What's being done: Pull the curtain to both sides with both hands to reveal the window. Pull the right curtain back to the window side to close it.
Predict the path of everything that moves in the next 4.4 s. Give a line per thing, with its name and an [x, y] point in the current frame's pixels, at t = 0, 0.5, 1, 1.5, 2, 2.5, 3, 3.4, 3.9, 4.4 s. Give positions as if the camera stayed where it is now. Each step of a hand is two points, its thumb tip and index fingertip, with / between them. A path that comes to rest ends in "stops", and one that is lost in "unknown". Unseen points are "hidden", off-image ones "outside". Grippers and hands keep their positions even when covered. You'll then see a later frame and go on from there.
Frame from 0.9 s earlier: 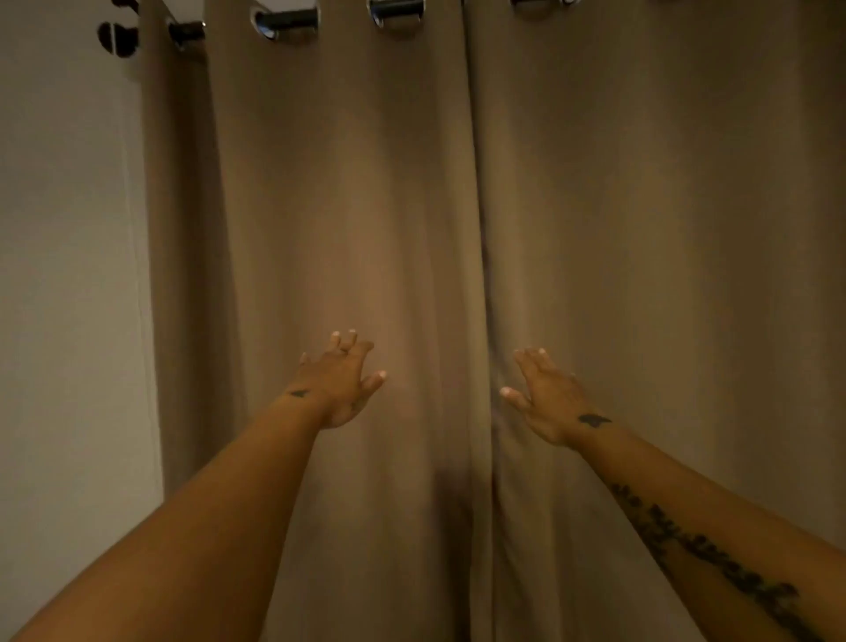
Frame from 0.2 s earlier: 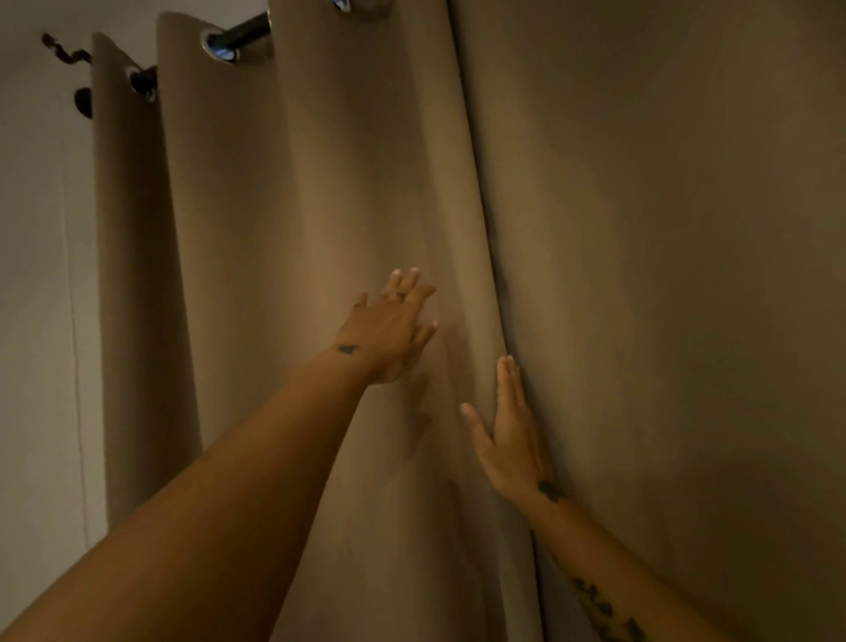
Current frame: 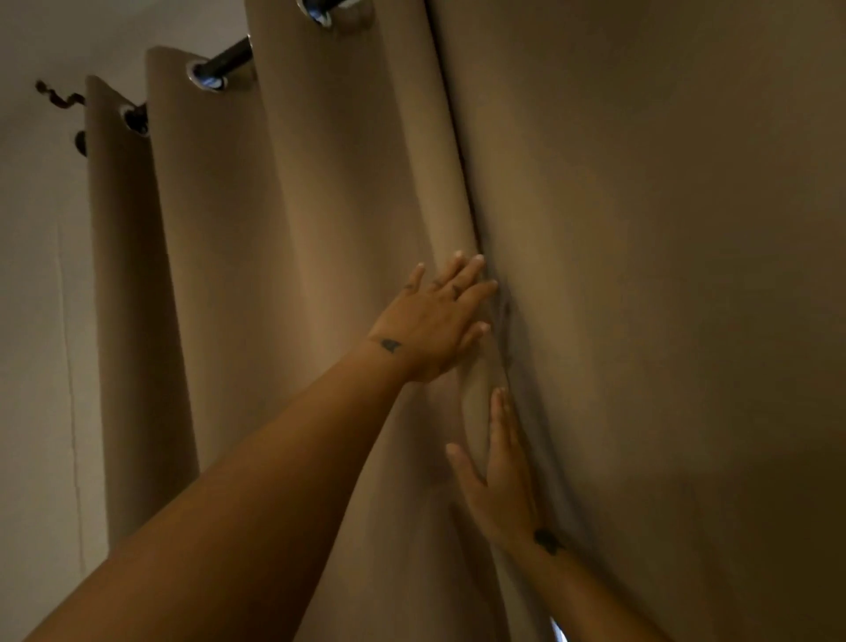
beige curtain panel: [311, 338] [312, 344] [311, 342] [284, 375] [207, 392] [152, 416] [139, 445] [156, 472] [229, 489] hidden
beige curtain panel: [674, 318] [674, 318] [674, 318] [674, 318] [674, 318] [674, 318] [674, 318] [674, 318] [674, 318] [610, 439]
left hand: [485, 319]/[494, 274] [456, 348]/[462, 315] [462, 357]/[460, 320] [362, 384]/[361, 342] [242, 403]/[246, 365] [170, 416]/[176, 381] [158, 422]/[163, 386] [173, 425]/[178, 390] [298, 451]/[302, 411] [533, 472]/[515, 410]
right hand: [445, 439]/[498, 385] [440, 448]/[449, 414] [427, 457]/[440, 421] [330, 475]/[338, 441] [206, 488]/[217, 456] [131, 495]/[140, 471] [120, 499]/[129, 473] [148, 514]/[159, 478] [385, 425]/[391, 393] [535, 343]/[530, 298]

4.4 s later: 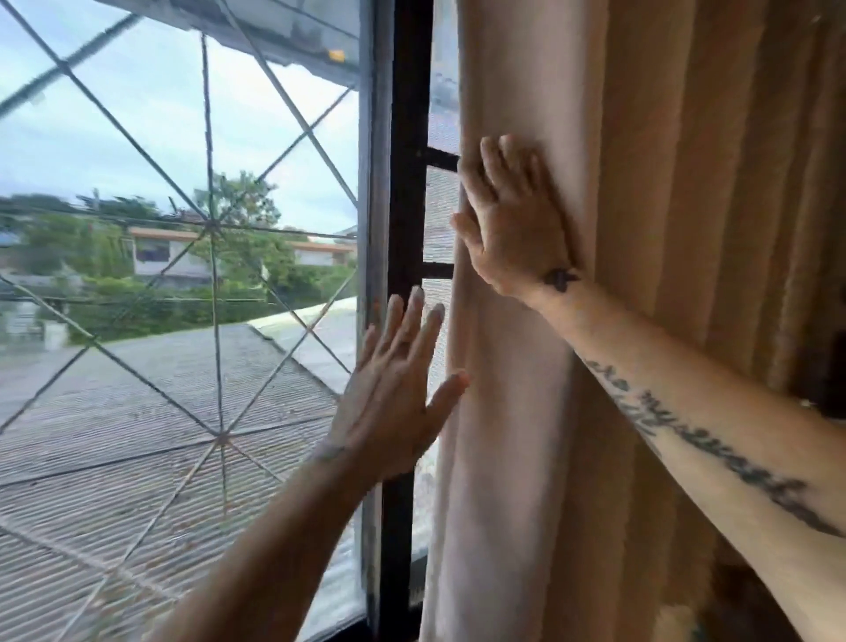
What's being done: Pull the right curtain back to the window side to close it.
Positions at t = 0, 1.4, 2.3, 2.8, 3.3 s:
beige curtain panel: [608, 324] [664, 292] [696, 314] [710, 308] [719, 307]
left hand: [465, 366]/[438, 291] [654, 369]/[632, 334] [701, 358]/[684, 330] [708, 348]/[697, 325] [723, 353]/[715, 338]
right hand: [457, 216]/[469, 156] [592, 225]/[612, 171] [662, 252]/[684, 214] [681, 259]/[700, 229] [691, 264]/[711, 234]

